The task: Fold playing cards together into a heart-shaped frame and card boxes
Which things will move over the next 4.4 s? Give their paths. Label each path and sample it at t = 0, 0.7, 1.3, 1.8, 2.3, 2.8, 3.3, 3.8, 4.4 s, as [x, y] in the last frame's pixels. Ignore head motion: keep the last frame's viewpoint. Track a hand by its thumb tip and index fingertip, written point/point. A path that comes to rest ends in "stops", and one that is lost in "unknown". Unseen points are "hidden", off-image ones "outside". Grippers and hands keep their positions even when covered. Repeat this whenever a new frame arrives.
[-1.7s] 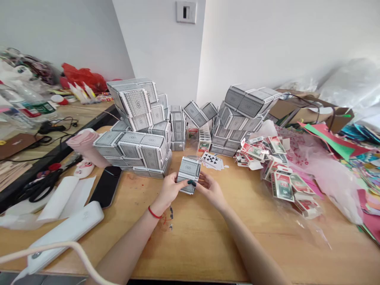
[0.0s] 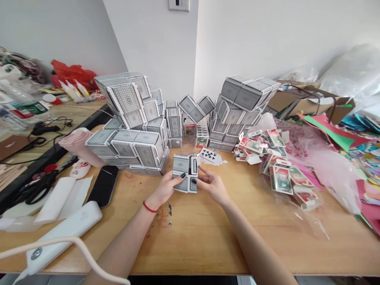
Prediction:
small folded playing-card box: [185, 173] [185, 173] [185, 172] [186, 173] [186, 172] [186, 172] [187, 171] [188, 170] [193, 168]
left hand: [186, 177]/[188, 170] [186, 176]/[188, 169] [186, 176]/[187, 169] [185, 174]/[186, 168] [184, 174]/[185, 170] [185, 174]/[185, 167] [184, 173]/[185, 167] [192, 187]/[186, 169] [192, 186]/[186, 167]

